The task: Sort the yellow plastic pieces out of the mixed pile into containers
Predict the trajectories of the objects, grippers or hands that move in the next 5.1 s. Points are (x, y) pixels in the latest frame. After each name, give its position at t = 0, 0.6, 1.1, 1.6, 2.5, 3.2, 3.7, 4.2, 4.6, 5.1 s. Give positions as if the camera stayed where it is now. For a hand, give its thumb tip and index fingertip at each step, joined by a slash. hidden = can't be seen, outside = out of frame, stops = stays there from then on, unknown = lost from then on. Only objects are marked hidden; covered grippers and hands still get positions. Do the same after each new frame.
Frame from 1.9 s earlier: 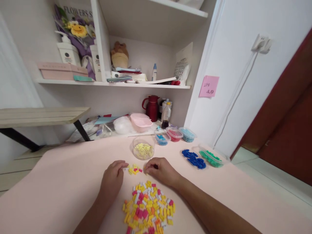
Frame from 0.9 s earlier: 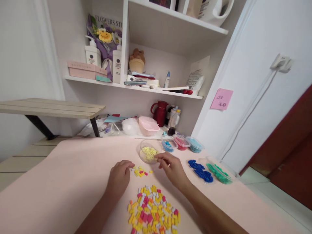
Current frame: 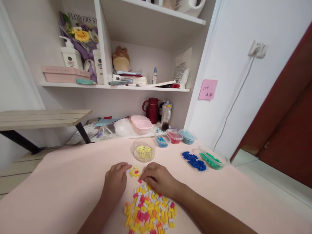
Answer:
right hand: (147, 179)/(139, 180) (144, 174)/(137, 169) (149, 174)/(145, 171) (151, 174)/(144, 172) (148, 175)/(147, 175) (154, 143)/(151, 141) (159, 163)/(152, 163) (157, 170)/(153, 170) (153, 172)/(146, 169) (149, 173)/(142, 172)

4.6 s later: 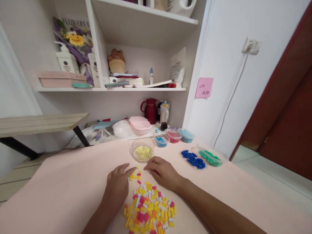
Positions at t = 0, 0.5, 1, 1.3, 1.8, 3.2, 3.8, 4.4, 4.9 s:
left hand: (123, 180)/(135, 169) (121, 174)/(130, 171) (122, 181)/(136, 171) (124, 178)/(134, 169) (124, 179)/(136, 173) (124, 176)/(134, 167) (119, 173)/(127, 168) stops
right hand: (152, 172)/(145, 170) (148, 174)/(141, 173) (147, 173)/(138, 165) (146, 173)/(140, 170) (154, 176)/(148, 169) (153, 177)/(150, 173) (151, 174)/(141, 170) (152, 175)/(150, 170) (151, 173)/(151, 172)

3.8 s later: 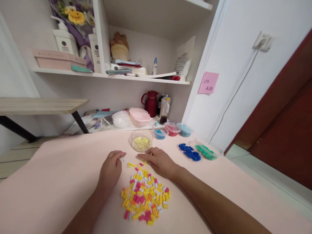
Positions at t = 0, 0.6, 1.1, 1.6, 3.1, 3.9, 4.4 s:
right hand: (148, 162)/(139, 158) (148, 163)/(148, 158) (148, 162)/(148, 161) (149, 159)/(148, 160) (162, 145)/(156, 144) (150, 163)/(144, 157) (149, 165)/(149, 164)

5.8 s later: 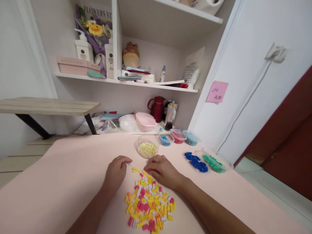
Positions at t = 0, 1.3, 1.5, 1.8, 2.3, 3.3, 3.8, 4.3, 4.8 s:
small pale yellow plastic piece: hidden hidden hidden hidden hidden hidden hidden (138, 173) (156, 137)
right hand: (149, 172)/(144, 171) (151, 169)/(146, 170) (149, 170)/(142, 170) (153, 167)/(148, 169) (153, 170)/(149, 172) (150, 153)/(145, 152) (138, 173)/(130, 174) (139, 174)/(139, 174) (158, 139)/(156, 138)

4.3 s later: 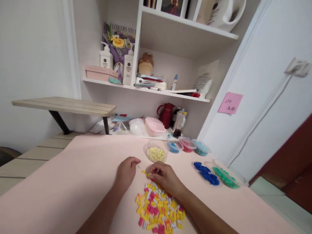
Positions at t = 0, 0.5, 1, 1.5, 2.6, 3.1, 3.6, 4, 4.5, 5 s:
pile of mixed yellow, pink and white plastic pieces: (158, 208) (158, 208) (158, 208) (158, 208) (158, 208) (158, 208) (158, 206) (158, 202) (152, 199) (150, 205)
small pale yellow plastic piece: (148, 175) (168, 143) hidden hidden hidden hidden hidden hidden hidden hidden
left hand: (132, 164)/(139, 164) (134, 163)/(139, 163) (135, 162)/(140, 163) (133, 163)/(138, 162) (134, 165)/(142, 164) (142, 169)/(147, 166) (151, 175)/(156, 172) (153, 173)/(157, 170) (152, 171)/(155, 165) (141, 154)/(148, 157)
right hand: (150, 176)/(149, 176) (169, 145)/(167, 143) (180, 159)/(173, 157) (176, 175)/(171, 165) (177, 184)/(171, 169) (172, 194)/(164, 174) (171, 198)/(163, 175) (172, 195)/(165, 172) (158, 195)/(156, 170) (161, 192)/(154, 173)

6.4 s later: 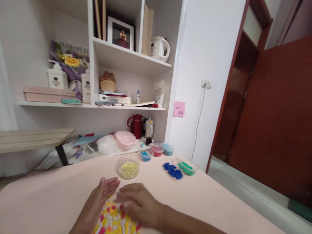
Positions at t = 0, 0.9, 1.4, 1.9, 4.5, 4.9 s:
pile of mixed yellow, pink and white plastic pieces: (116, 218) (113, 213) (113, 213) (113, 213) hidden hidden
round clear container of pale yellow pieces: (129, 168) (128, 163) (129, 161) stops
empty clear rectangular container: hidden hidden hidden hidden (137, 126) (144, 142)
right hand: (124, 206)/(117, 199) (134, 168)/(134, 167) (134, 165)/(134, 163) (142, 149)/(139, 149) (144, 130)/(147, 119) (160, 143)/(161, 133)

